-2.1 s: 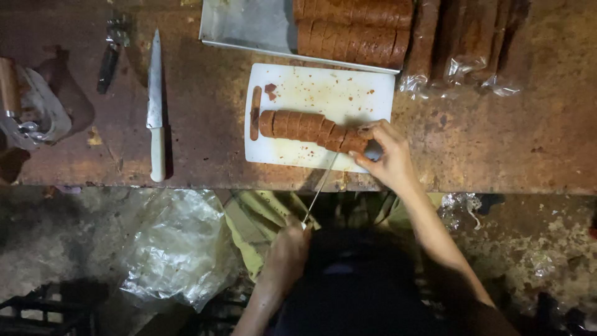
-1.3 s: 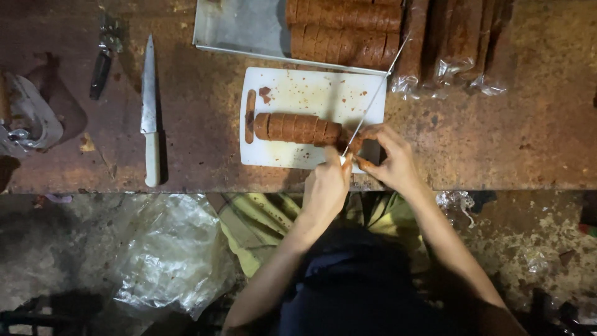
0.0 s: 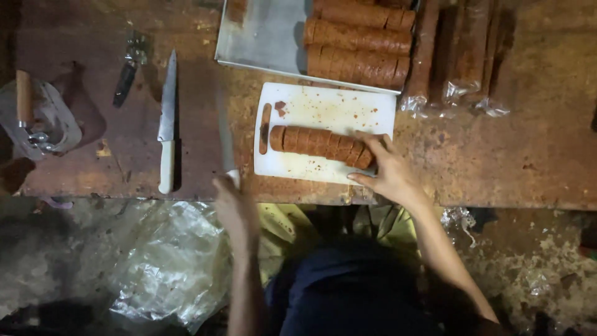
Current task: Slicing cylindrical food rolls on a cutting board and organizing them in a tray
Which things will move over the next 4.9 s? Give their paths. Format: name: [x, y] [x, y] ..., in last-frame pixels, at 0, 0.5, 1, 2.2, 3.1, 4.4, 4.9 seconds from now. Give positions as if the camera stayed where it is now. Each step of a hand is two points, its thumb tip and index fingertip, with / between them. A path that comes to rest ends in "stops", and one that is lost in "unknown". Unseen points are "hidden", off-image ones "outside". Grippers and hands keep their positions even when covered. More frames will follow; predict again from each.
long white-handled knife: [227, 145] [214, 139] [214, 139] [214, 139] [214, 139] [214, 139] [212, 135]
brown food roll: [321, 145] [307, 138] [277, 17] [261, 42] stops
brown food roll: hidden hidden hidden [270, 132] [313, 135] [295, 152] [298, 119]
clear plastic wrapper: hidden hidden hidden [272, 147] [143, 201] hidden hidden
left hand: [252, 175]/[231, 180] [297, 155]/[286, 122] [281, 53]/[268, 43] [258, 127]/[275, 132] [129, 269]/[113, 282] [216, 169]/[205, 168] [238, 167]/[208, 163]
right hand: [349, 180]/[352, 135] [338, 161]/[338, 131] outside [287, 127]/[244, 110] [319, 158]/[315, 109] [311, 170]/[310, 146] [311, 104]/[310, 102]

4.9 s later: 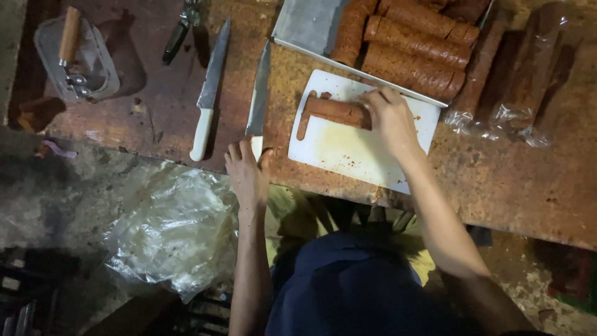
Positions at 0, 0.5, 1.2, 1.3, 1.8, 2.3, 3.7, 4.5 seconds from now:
long white-handled knife: [257, 112] [251, 123] [248, 124] [247, 124] [260, 128] [274, 132] [343, 103] [314, 165]
brown food roll: [345, 114] [348, 102] [363, 134] [357, 126] [368, 113] [365, 125] [364, 142] [366, 143]
left hand: [276, 149]/[248, 139] [267, 170]/[249, 158] [239, 154]/[253, 160] [240, 151]/[251, 157] [265, 171]/[259, 162] [276, 167]/[267, 163] [332, 152]/[321, 153] [304, 212]/[282, 201]
right hand: [363, 101]/[361, 99] [349, 108]/[357, 93] [390, 143]/[362, 147] [359, 147]/[357, 128] [375, 109]/[373, 102] [360, 120]/[354, 113] [337, 145]/[345, 136] [337, 144]/[342, 136]

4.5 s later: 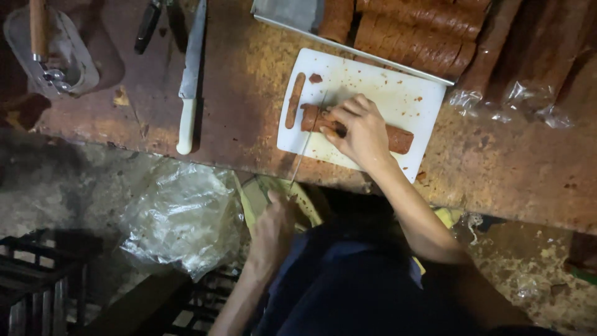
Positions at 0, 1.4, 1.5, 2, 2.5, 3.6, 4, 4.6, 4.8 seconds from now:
long white-handled knife: [303, 154] [313, 157] [315, 150] [327, 123] [345, 115] [367, 111] [344, 147] [359, 125] [360, 127]
left hand: [293, 204]/[271, 193] [305, 205]/[284, 203] [308, 191]/[288, 187] [320, 171]/[306, 170] [336, 160]/[320, 155] [351, 157]/[336, 160] [334, 195]/[317, 191] [341, 169]/[328, 169] [346, 171]/[330, 172]
right hand: [325, 132]/[330, 123] [340, 137]/[349, 131] [341, 134]/[349, 132] [349, 145]/[353, 129] [351, 140]/[362, 129] [363, 145]/[371, 138] [364, 143]/[377, 137] [369, 148]/[373, 134] [371, 152]/[377, 137]

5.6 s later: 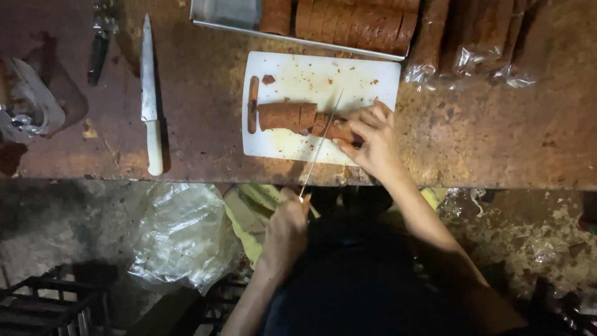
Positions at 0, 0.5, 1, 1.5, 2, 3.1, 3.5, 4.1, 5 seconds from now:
long white-handled knife: [317, 154] [328, 121] [347, 106] [354, 103] [349, 107] [371, 106] [367, 109] [372, 107] [345, 151]
left hand: [310, 198]/[296, 203] [321, 162]/[306, 166] [339, 151]/[323, 157] [342, 147]/[327, 154] [338, 152]/[325, 159] [355, 157]/[340, 159] [356, 155]/[341, 160] [360, 150]/[345, 156] [336, 196]/[319, 199]
right hand: [338, 142]/[347, 135] [347, 146]/[343, 135] [348, 147]/[357, 137] [347, 143]/[358, 135] [348, 144]/[359, 136] [361, 151]/[367, 134] [362, 150]/[365, 143] stops

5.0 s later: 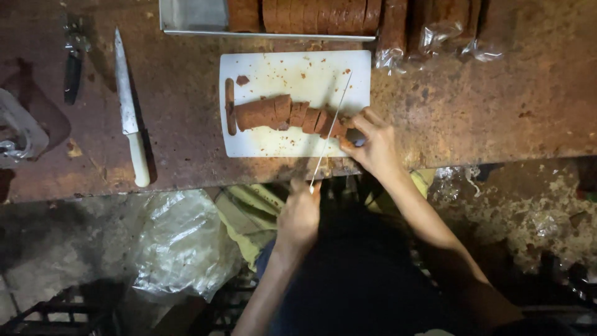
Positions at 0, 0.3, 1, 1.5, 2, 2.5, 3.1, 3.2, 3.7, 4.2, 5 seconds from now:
long white-handled knife: [326, 142] [335, 118] [337, 114] [188, 109] [196, 112] stops
brown food roll: [293, 115] [294, 113] [290, 117] [271, 120] [270, 122] [264, 118] outside outside outside outside outside
brown food roll: [447, 17] [447, 17] [447, 17] [447, 17] [447, 17] [447, 17] [447, 17] [447, 17] [447, 17] outside [269, 148]
clear plastic wrapper: hidden hidden hidden hidden hidden hidden hidden hidden hidden outside [293, 164]
left hand: [320, 187]/[305, 192] [329, 155]/[310, 162] [325, 156]/[315, 158] [208, 143]/[184, 145] [278, 135]/[280, 102] [270, 142]/[260, 97] [208, 28]/[172, 1] [197, 20]/outside [224, 18]/[203, 7] [226, 125]/[229, 122] [286, 126]/[283, 123]
right hand: [340, 139]/[347, 130] [339, 140]/[343, 131] [337, 142]/[343, 128] [309, 153]/[311, 104] [313, 150]/[321, 103] [305, 147]/[302, 105] outside outside outside [418, 14]/outside [286, 112]/[294, 71]

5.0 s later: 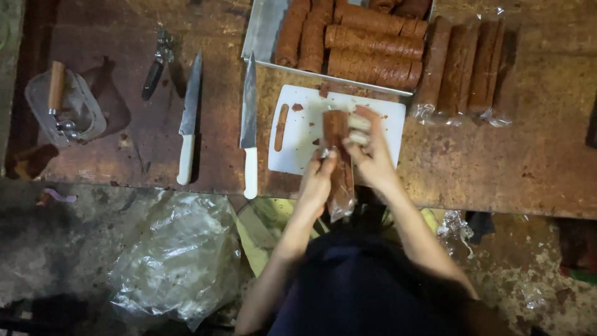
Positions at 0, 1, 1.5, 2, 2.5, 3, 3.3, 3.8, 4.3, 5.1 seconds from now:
long white-handled knife: [249, 129] [249, 129] [247, 128] [275, 147] [310, 119] [294, 175] [304, 143] [317, 130] [307, 168] [309, 140]
brown food roll: [339, 159] [347, 132] [333, 145] [339, 145] stops
clear plastic wrapper: [340, 182] [181, 258] hidden hidden hidden hidden hidden hidden hidden hidden
left hand: [343, 148]/[330, 148] [213, 301]/[196, 291] [243, 163]/[231, 165] [282, 183]/[266, 160] [307, 158]/[301, 163] [294, 208]/[278, 197] [304, 182]/[291, 184] [315, 166]/[307, 173] [305, 202]/[298, 208] [317, 175]/[307, 176]
right hand: [345, 136]/[358, 106] [340, 152]/[340, 116] [324, 160]/[316, 132] [315, 157]/[313, 128] [316, 157]/[319, 131] [316, 155]/[318, 136] [328, 158]/[326, 132] [323, 156]/[328, 132] [324, 156]/[333, 136] [339, 160]/[346, 134]

